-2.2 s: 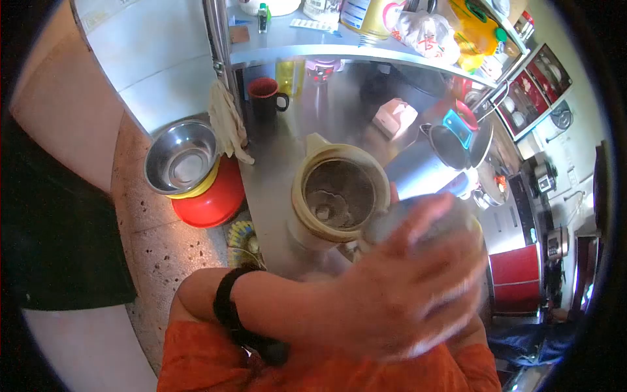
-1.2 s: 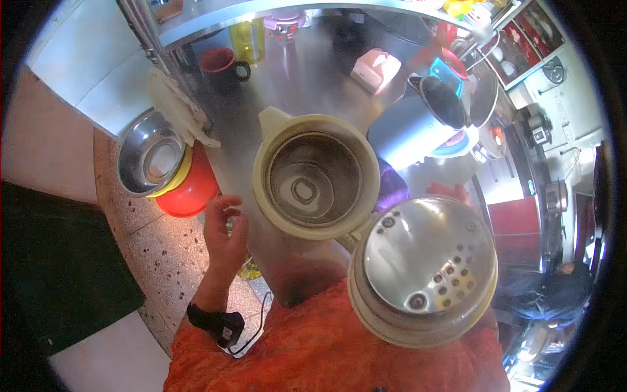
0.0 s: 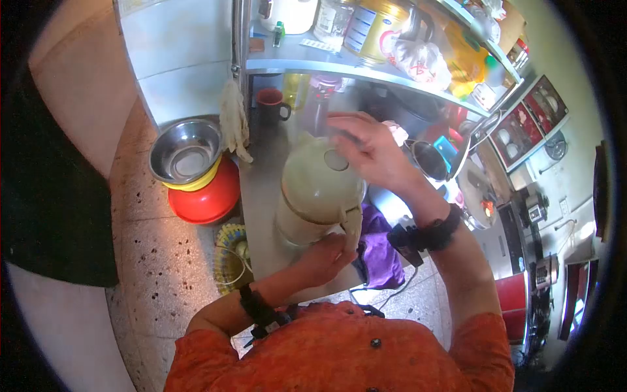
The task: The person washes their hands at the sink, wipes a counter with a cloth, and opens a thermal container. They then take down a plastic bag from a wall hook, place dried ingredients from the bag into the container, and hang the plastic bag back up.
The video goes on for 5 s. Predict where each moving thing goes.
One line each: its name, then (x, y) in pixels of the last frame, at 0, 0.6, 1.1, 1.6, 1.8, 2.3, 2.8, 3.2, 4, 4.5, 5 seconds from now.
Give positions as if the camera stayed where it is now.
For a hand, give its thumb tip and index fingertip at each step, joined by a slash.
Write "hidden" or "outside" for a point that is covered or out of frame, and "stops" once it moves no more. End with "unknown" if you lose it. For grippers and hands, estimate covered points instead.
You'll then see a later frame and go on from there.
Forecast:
cream thermal jug with hinged lid: (318, 191) (316, 193) (310, 187) (303, 165) (300, 146) (300, 131) stops
purple cloth: (380, 250) (380, 250) (380, 250) (380, 250) (380, 250) (354, 239) (337, 208) (307, 248) (323, 169) (318, 187) (291, 245)
left hand: (353, 254)/(346, 250) (354, 257)/(344, 246) (349, 255)/(342, 245) (333, 234)/(335, 227) (324, 195)/(319, 197) (314, 181)/(308, 173) (261, 256)/(260, 250) (308, 258)/(306, 240) (354, 161)/(358, 150) (332, 195)/(334, 178) (303, 251)/(312, 239)
right hand: (338, 142)/(334, 124) (322, 155)/(321, 143) (339, 191)/(336, 158) (376, 238)/(394, 202) (386, 269)/(405, 240) (358, 265)/(373, 231) (331, 217)/(348, 191) (333, 255)/(339, 230) (331, 340)/(330, 338) (396, 309)/(395, 309) (453, 197)/(459, 183)

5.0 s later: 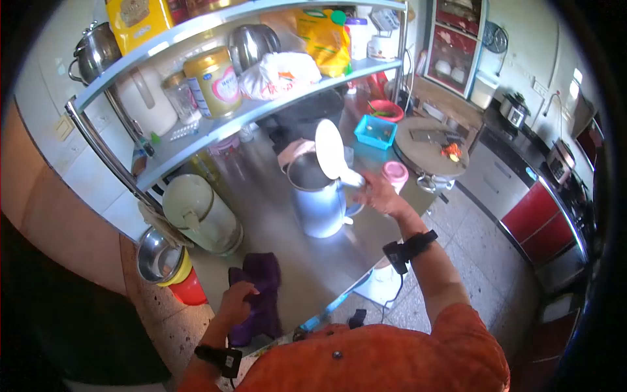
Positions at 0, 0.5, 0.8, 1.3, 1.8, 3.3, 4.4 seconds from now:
white electric kettle: (318, 196) (316, 195) (317, 195) (312, 192) (294, 187) stops
left hand: (251, 302)/(255, 290) (265, 293)/(265, 277) (264, 291)/(264, 274) (264, 291)/(265, 274) (266, 291)/(264, 275) (266, 287)/(265, 273) (410, 385)/(411, 378)
right hand: (356, 192)/(363, 169) (347, 196)/(346, 186) (349, 196)/(350, 188) (336, 198)/(337, 187) (308, 190)/(314, 186) (379, 350)/(385, 345) outside

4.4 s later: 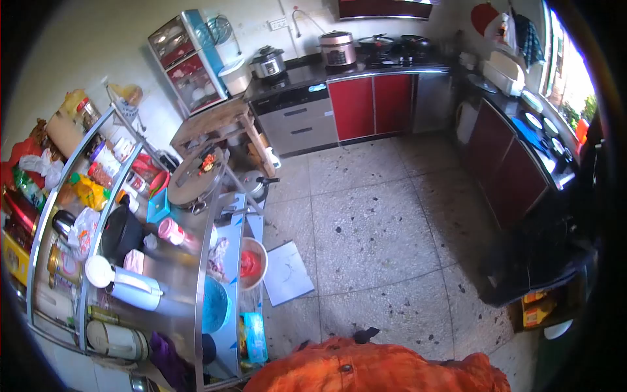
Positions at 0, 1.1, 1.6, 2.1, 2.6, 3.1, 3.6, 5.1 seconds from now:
left hand: (316, 346)/(319, 339) (330, 298)/(334, 300) (309, 172)/(307, 174) (328, 137)/(330, 141) unknown
right hand: (404, 329)/(406, 329) (415, 259)/(416, 263) (398, 141)/(397, 145) (354, 123)/(351, 127) unknown

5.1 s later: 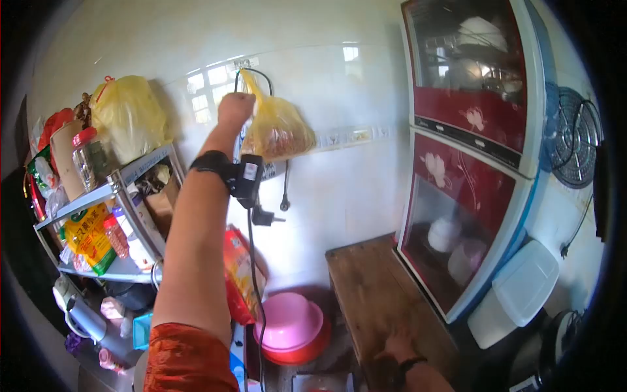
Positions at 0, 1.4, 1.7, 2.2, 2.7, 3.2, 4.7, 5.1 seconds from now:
small yellow plastic bag with contents: (276, 127) (336, 177) (380, 260) (372, 273) stops
white printed plastic bag: (266, 169) (266, 169) (266, 169) (260, 156) (264, 133) (263, 150) hidden hidden
left hand: (253, 97)/(251, 102) (322, 134)/(326, 126) (368, 239)/(370, 237) (268, 119)/(256, 109) (248, 92)/(241, 92) (252, 102)/(247, 97) unknown

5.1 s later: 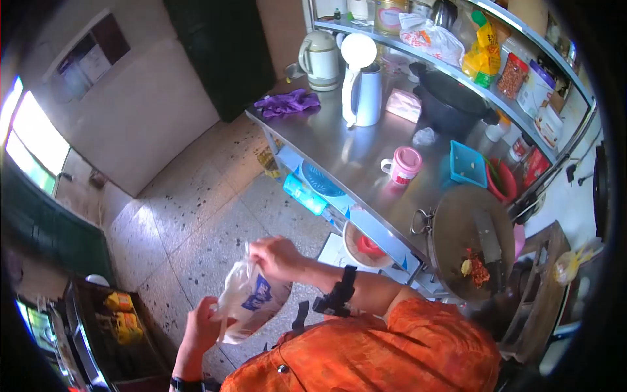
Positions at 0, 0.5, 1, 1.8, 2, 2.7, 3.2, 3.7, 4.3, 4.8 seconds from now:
purple cloth: (287, 103) (287, 103) (287, 103) (287, 103) (287, 103) (338, 133) (334, 116) (318, 88) stops
white printed plastic bag: (252, 299) (211, 214) (207, 160) (216, 83) (224, 80) (240, 71) (251, 64) (278, 83) (275, 84) (273, 69)
left hand: (230, 322)/(217, 305) (196, 217)/(192, 208) (181, 131)/(182, 126) (181, 45)/(184, 44) (200, 39)/(204, 37) (227, 34)/(228, 36) (243, 36)/(243, 38) (262, 60)/(265, 58) (259, 75)/(263, 71) (242, 58)/(247, 54)
right hand: (257, 262)/(258, 258) (211, 201)/(214, 196) (270, 81)/(274, 69) (310, 71)/(324, 69) (262, 96)/(280, 89) (327, 142)/(338, 136) (332, 127)/(343, 115) (291, 84)/(297, 77) (297, 77)/(293, 74) (265, 80)/(268, 76)

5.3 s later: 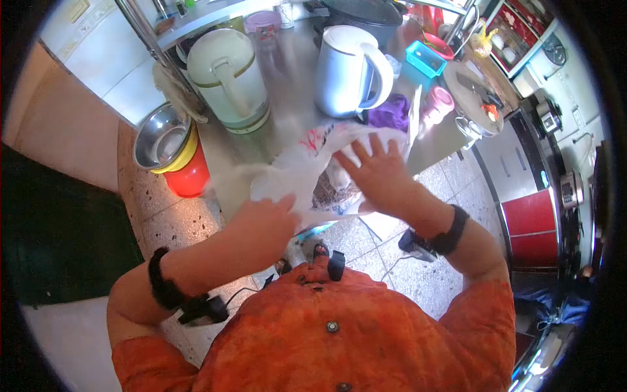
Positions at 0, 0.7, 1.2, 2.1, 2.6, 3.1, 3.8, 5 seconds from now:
white printed plastic bag: (318, 176) (330, 174) (324, 183) (333, 191) stops
clear bag of dried ingredients: (335, 188) (347, 183) (338, 166) (339, 167) (353, 166) (346, 164) (357, 172) (354, 162)
left hand: (285, 233)/(284, 223) (345, 176)/(336, 172) (336, 121)/(339, 122) (336, 120)/(344, 111) (329, 122)/(334, 110) (339, 115)/(337, 108) (362, 137)/(357, 122) (319, 151)/(314, 156)
right hand: (365, 197)/(343, 151) (368, 177)/(359, 148) (359, 167)/(349, 146) (359, 161)/(351, 129) (385, 170)/(403, 148) (365, 194)/(363, 181) (398, 143)/(396, 130) (384, 202)/(388, 169)

